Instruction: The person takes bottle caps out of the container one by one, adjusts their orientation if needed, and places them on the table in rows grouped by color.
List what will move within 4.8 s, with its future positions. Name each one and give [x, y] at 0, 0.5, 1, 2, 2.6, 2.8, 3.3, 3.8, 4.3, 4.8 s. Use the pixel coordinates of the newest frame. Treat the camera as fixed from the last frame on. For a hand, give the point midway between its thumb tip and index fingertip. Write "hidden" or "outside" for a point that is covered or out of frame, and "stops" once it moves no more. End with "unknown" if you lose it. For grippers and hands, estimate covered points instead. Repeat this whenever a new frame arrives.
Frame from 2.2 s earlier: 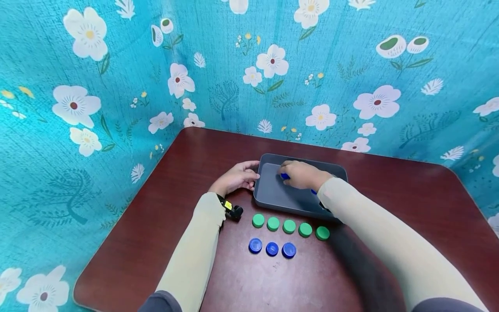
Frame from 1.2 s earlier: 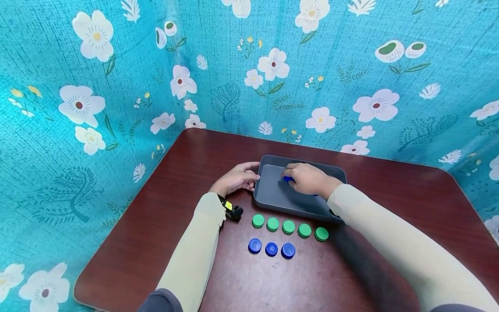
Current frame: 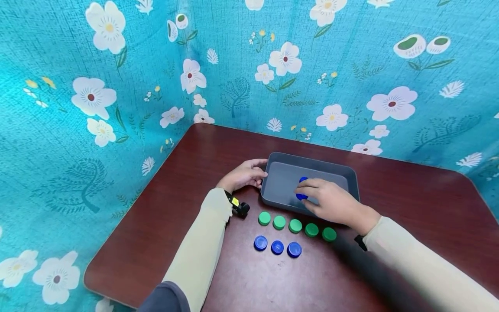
blue bottle cap: [302, 196] [305, 207] [308, 213] [310, 235] [314, 238] [315, 239] [314, 242] [315, 248] [312, 252] [311, 252]
right hand: [303, 199] [307, 211] [306, 218] [310, 238] [313, 242] [315, 243] [314, 247] [315, 251] [313, 255] [311, 257]

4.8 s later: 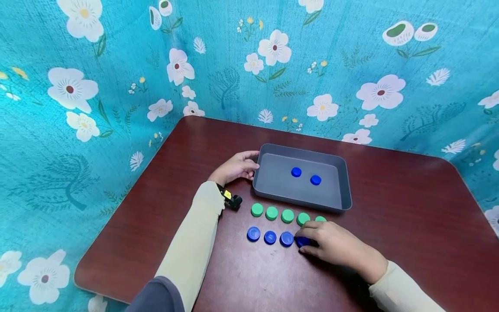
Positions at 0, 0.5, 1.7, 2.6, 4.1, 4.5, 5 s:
right hand: [303, 245] [302, 246] [313, 220] [312, 183] [291, 176] [294, 175] [298, 174]

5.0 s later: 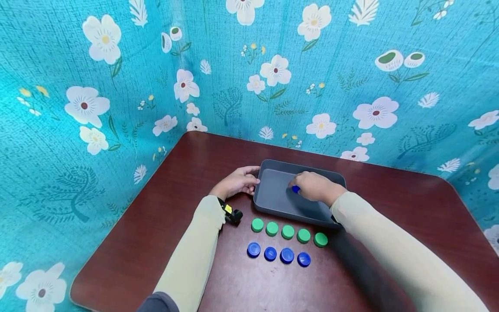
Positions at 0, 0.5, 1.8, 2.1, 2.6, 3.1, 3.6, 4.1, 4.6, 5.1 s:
blue bottle cap: [296, 189] [301, 186] [309, 205] [311, 211] [317, 220] [318, 226] [317, 230] [319, 235] [321, 239] [322, 244]
right hand: [298, 190] [301, 189] [308, 209] [311, 213] [315, 224] [316, 227] [315, 232] [318, 236] [320, 240] [322, 246]

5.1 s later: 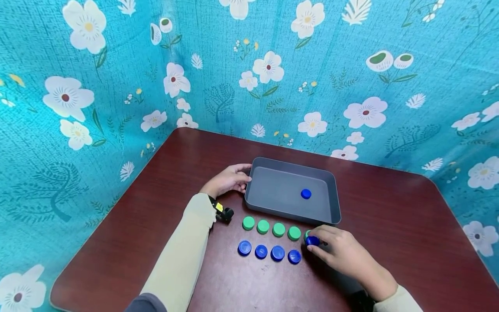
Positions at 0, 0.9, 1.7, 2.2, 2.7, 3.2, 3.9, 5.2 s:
blue bottle cap: [313, 241] [316, 249] [315, 253] [312, 257] stops
right hand: [313, 243] [316, 251] [314, 256] [312, 260] [311, 262] [311, 263] [313, 260] [311, 200]

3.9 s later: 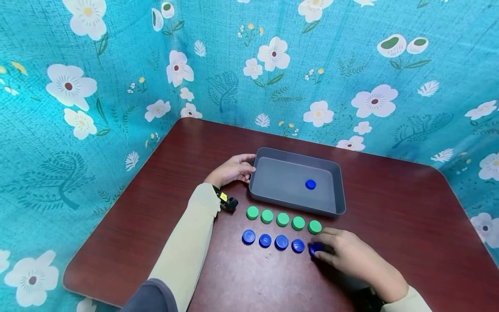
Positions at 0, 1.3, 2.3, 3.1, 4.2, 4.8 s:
right hand: [317, 249] [316, 191] [308, 191] [310, 192] [313, 188] [318, 189]

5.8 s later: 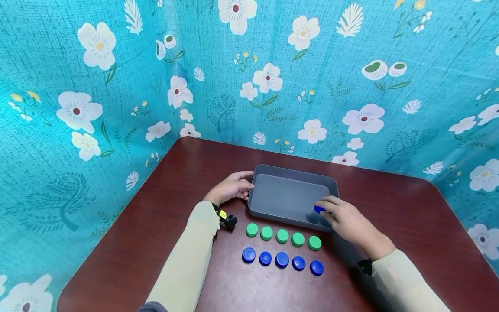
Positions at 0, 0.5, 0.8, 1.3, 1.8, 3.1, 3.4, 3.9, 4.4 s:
blue bottle cap: [319, 209] [323, 216] [327, 223] [330, 234] [333, 243] [337, 263] [337, 267] [334, 269] hidden
right hand: [322, 211] [325, 218] [329, 224] [331, 235] [334, 244] [338, 264] [338, 268] [335, 270] unknown

